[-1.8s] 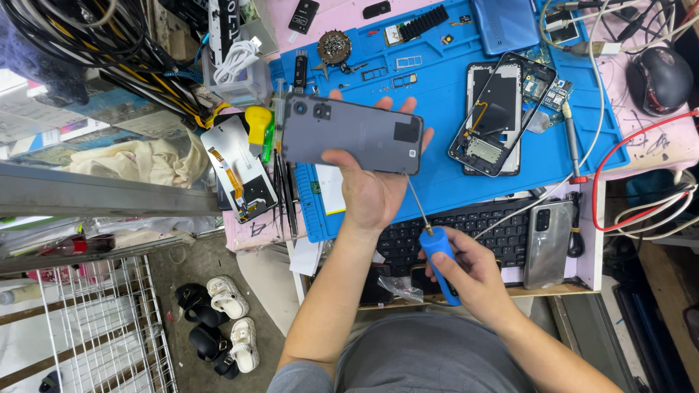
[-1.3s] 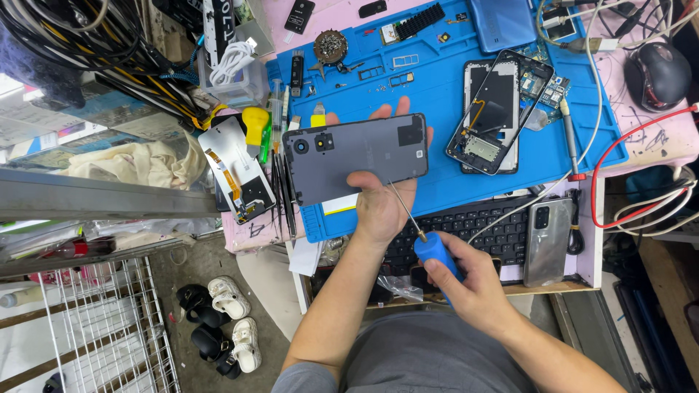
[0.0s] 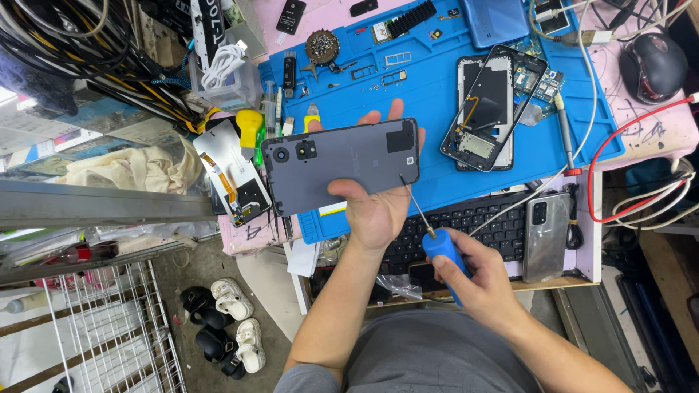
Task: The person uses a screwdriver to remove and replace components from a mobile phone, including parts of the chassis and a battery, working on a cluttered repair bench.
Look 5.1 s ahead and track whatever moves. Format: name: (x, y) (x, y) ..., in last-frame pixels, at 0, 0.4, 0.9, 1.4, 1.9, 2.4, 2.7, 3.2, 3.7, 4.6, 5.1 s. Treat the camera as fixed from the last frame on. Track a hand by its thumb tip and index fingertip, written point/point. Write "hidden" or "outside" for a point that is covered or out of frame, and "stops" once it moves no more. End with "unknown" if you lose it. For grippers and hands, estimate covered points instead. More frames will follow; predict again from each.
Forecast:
dark gray phone back cover: (342, 165) (327, 151) (327, 155) (326, 140) (333, 141) (331, 140) (326, 141) (328, 142) (335, 145) stops
blue electric screwdriver: (439, 246) (448, 244) (433, 252) (452, 238) (438, 248) (447, 246) (446, 248) (448, 245) (442, 252) (443, 253) (437, 259)
left hand: (333, 188)/(316, 120) (307, 172)/(311, 106) (305, 174)/(339, 112) (301, 151)/(331, 98) (308, 149)/(342, 98) (305, 151)/(339, 101) (299, 152)/(334, 102) (303, 151)/(342, 103) stops
right hand: (437, 261)/(433, 235) (445, 261)/(445, 234) (432, 269)/(432, 241) (449, 254)/(451, 225) (437, 266)/(438, 234) (443, 263)/(446, 235) (443, 266)/(445, 236) (445, 262)/(447, 233) (440, 270)/(441, 240) (441, 270)/(441, 241) (436, 277)/(435, 246)

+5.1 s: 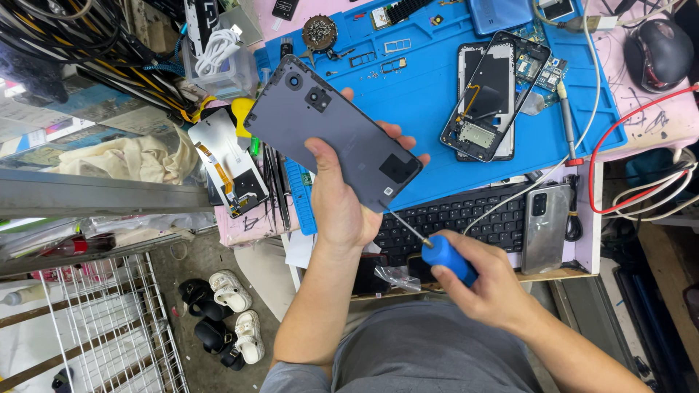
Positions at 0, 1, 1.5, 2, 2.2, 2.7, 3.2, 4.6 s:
dark gray phone back cover: (333, 134) (360, 150) (423, 192) (513, 192) (505, 188) (367, 142) (332, 123) (326, 127)
blue electric screwdriver: (438, 251) (476, 229) (447, 229) (520, 243) (512, 241) (469, 211) (445, 240) (467, 229)
left hand: (304, 144)/(344, 93) (378, 154)/(339, 110) (389, 197)/(403, 155) (305, 212)/(292, 211) (383, 244)/(378, 232) (383, 160)/(402, 123) (319, 144)/(357, 90) (314, 148)/(366, 100)
right hand: (437, 269)/(436, 238) (481, 238)/(463, 212) (447, 249)/(440, 226) (519, 264)/(528, 224) (512, 270)/(516, 227) (470, 237)/(467, 192) (442, 257)/(446, 226) (466, 249)/(469, 219)

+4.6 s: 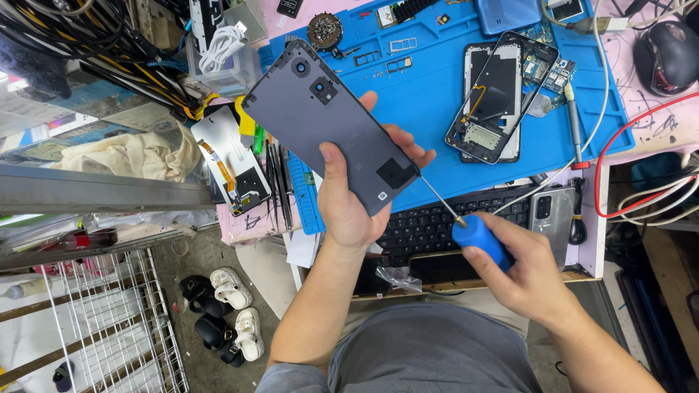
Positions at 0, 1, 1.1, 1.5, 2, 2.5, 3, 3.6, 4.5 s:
dark gray phone back cover: (330, 127) (359, 127) (349, 122) (344, 127) (340, 122) (370, 134) (380, 143) (377, 154) (391, 166)
blue electric screwdriver: (471, 231) (476, 243) (478, 247) (471, 244) (477, 247) (475, 246) (478, 241) (487, 233) (480, 242)
left hand: (318, 148)/(371, 100) (361, 138)/(386, 129) (356, 134)/(377, 121) (351, 140)/(370, 123) (348, 137)/(369, 123) (370, 150)/(390, 139) (377, 156)/(396, 151) (372, 169)/(386, 154) (385, 180)/(397, 164)
right hand: (469, 251)/(472, 220) (475, 264)/(479, 226) (477, 268)/(481, 230) (470, 264)/(475, 228) (478, 268)/(480, 230) (476, 268)/(478, 228) (478, 262)/(481, 225) (488, 255)/(491, 215) (481, 264)/(485, 224)

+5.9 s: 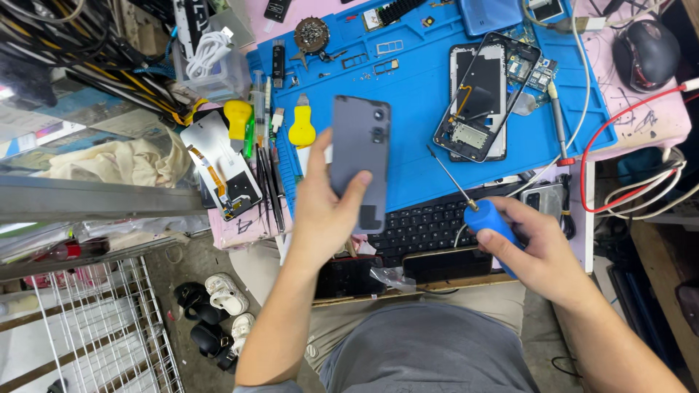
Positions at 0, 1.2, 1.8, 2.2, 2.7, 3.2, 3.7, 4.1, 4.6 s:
dark gray phone back cover: (359, 164) (384, 172) (384, 172) (384, 172) (384, 172) (380, 174) (376, 180) stops
blue electric screwdriver: (481, 216) (460, 249) (508, 219) (493, 217) (455, 236) (446, 237) (443, 241) (445, 246) (445, 252)
left hand: (364, 179)/(332, 135) (365, 209)/(350, 209) (374, 226)/(381, 216) (329, 242)/(337, 230) (391, 251)/(386, 243) (386, 224)/(403, 218) (381, 228)/(399, 223) stops
right hand: (482, 237)/(477, 208) (504, 287)/(463, 237) (533, 266)/(503, 210) (512, 265)/(492, 202) (456, 252)/(449, 227) (444, 252)/(446, 225) (442, 256)/(445, 230) (442, 260)/(444, 235) (443, 267)/(443, 242)

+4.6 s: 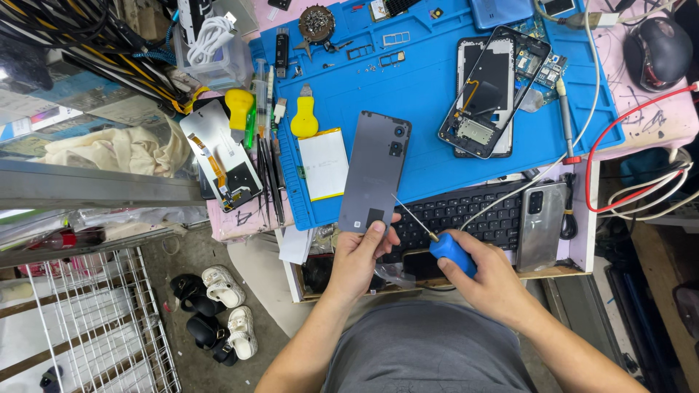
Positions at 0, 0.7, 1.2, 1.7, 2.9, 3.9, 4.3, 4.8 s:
dark gray phone back cover: (375, 172) (372, 175) (374, 176) (374, 176) (375, 185) (380, 191) stops
blue electric screwdriver: (444, 247) (444, 246) (449, 244) (449, 244) (459, 235) (469, 235) stops
left hand: (379, 223)/(396, 217) (379, 224)/(396, 218) (377, 226)/(393, 222) (372, 227)/(388, 227) (365, 233)/(378, 238) (367, 236)/(380, 244) stops
right hand: (442, 261)/(442, 237) (442, 261)/(442, 235) (447, 257)/(448, 231) (447, 259)/(446, 232) (458, 250)/(459, 226) (466, 249)/(470, 222) stops

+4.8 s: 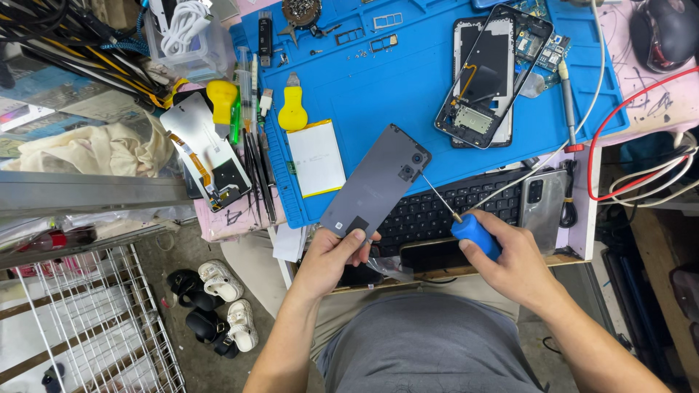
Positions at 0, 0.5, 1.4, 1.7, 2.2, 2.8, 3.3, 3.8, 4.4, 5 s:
dark gray phone back cover: (376, 183) (375, 184) (377, 183) (377, 183) (374, 185) (377, 187) (372, 186) (361, 174) (360, 173) (366, 174)
blue electric screwdriver: (466, 228) (464, 229) (455, 236) (461, 230) (458, 235) (468, 233) (459, 234) (446, 232) (473, 219) (473, 223)
left hand: (362, 230)/(376, 239) (361, 230)/(375, 239) (363, 230)/(377, 239) (363, 231)/(377, 240) (362, 233)/(376, 240) (362, 234)/(376, 242) (374, 218)/(384, 215) (356, 209)/(364, 215) (356, 210)/(363, 208) (363, 210)/(371, 207)
right hand: (465, 244)/(467, 218) (462, 245)/(465, 217) (460, 254)/(455, 222) (467, 250)/(463, 217) (457, 251)/(458, 222) (468, 247)/(468, 221) (461, 247)/(461, 221) (448, 248)/(447, 218) (472, 237)/(473, 207) (474, 242)/(473, 211)

